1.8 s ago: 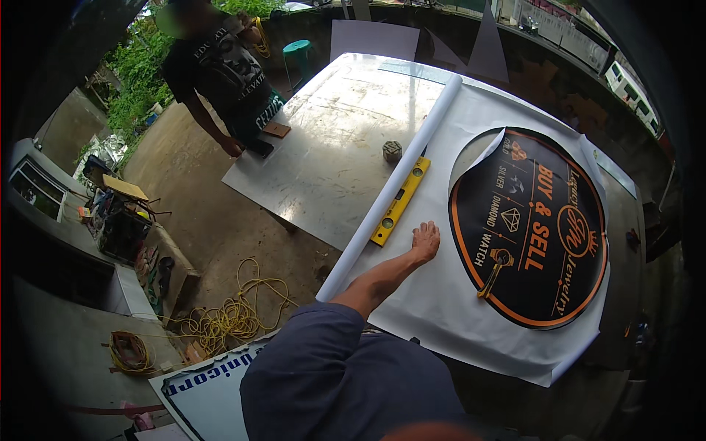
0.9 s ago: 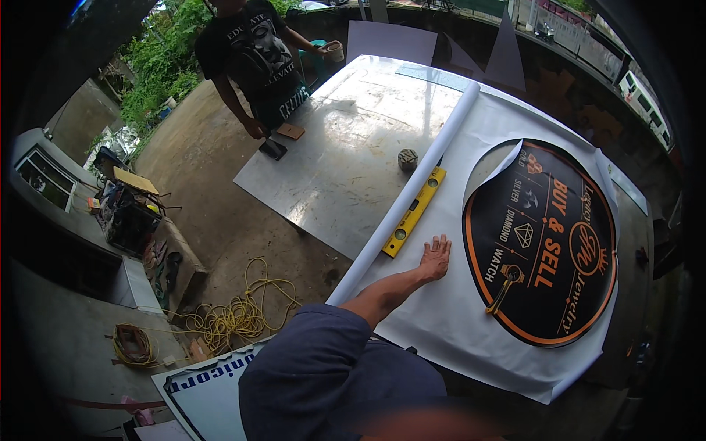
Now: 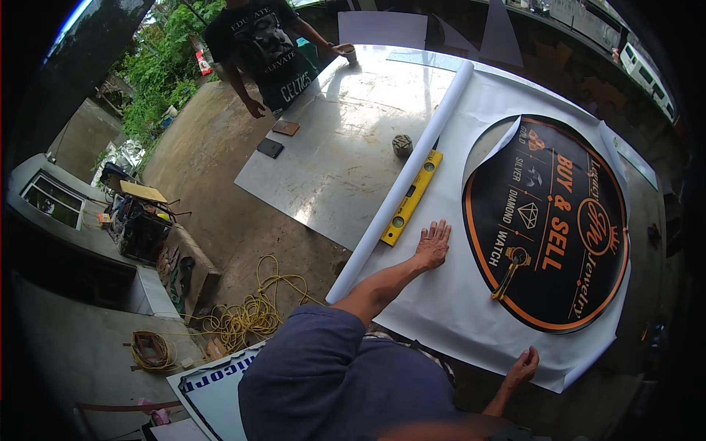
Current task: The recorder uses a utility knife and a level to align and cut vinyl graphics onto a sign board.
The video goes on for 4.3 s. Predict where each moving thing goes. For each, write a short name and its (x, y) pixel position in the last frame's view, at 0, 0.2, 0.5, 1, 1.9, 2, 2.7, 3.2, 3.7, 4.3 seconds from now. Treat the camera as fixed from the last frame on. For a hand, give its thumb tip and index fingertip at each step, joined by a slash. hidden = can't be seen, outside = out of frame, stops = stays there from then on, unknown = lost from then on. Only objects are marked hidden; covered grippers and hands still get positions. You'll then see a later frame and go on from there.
yellow and black utility knife: (504, 282) (504, 282) (504, 282) (505, 284) (468, 217) (468, 218) (468, 216) (466, 215) stops
left hand: (446, 248)/(449, 227) (444, 250)/(446, 228) (445, 244)/(446, 225) (448, 235)/(449, 219) (456, 238)/(453, 221) (456, 238)/(453, 221) unknown
right hand: (526, 355)/(531, 350) (511, 299)/(522, 288) (495, 274)/(511, 260) (499, 284)/(516, 279) (469, 227)/(473, 221) (468, 227)/(473, 222) (468, 226)/(474, 220) (467, 227)/(471, 223) (469, 224)/(473, 225) (468, 218)/(468, 212)

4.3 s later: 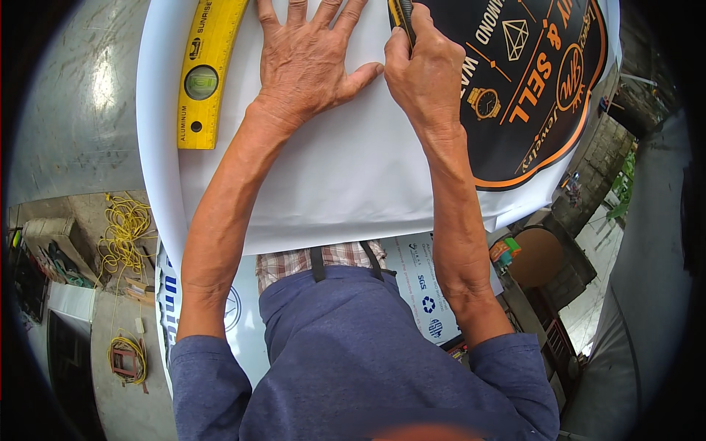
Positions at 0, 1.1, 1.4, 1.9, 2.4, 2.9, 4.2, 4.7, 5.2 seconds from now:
yellow and black utility knife: (402, 17) (403, 21) (403, 24) (404, 27) (404, 31) (404, 36) (406, 46) (405, 53) (406, 56)
right hand: (407, 24)/(408, 8) (402, 40)/(410, 35) (403, 42)/(411, 37) (404, 47)/(411, 39) (405, 52)/(412, 42) (403, 55)/(412, 44) (404, 65)/(414, 54) (405, 72)/(415, 58) (406, 76)/(415, 58)

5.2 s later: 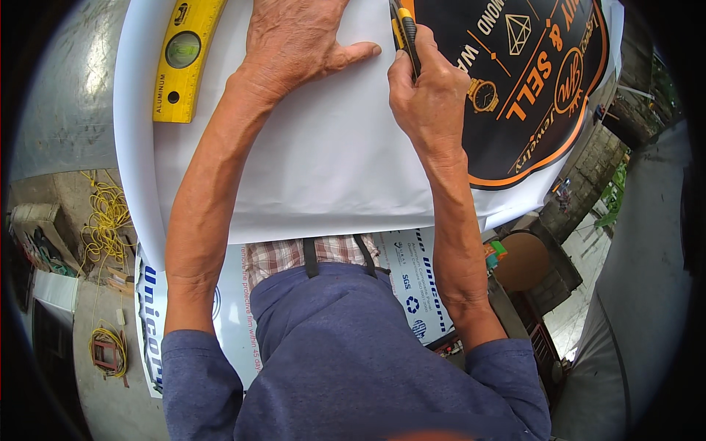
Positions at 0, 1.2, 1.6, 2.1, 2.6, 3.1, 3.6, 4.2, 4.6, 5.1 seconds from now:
yellow and black utility knife: (405, 36) (408, 46) (408, 48) (413, 45) (403, 47) (407, 51) (407, 48) (407, 51) (405, 52) (407, 59)
right hand: (403, 59)/(414, 40) (405, 68)/(416, 51) (409, 70)/(416, 57) (423, 61)/(424, 53) (407, 60)/(415, 45) (410, 60)/(413, 47) (406, 68)/(413, 66) (405, 68)/(408, 58) (407, 73)/(413, 71) (407, 80)/(413, 74)

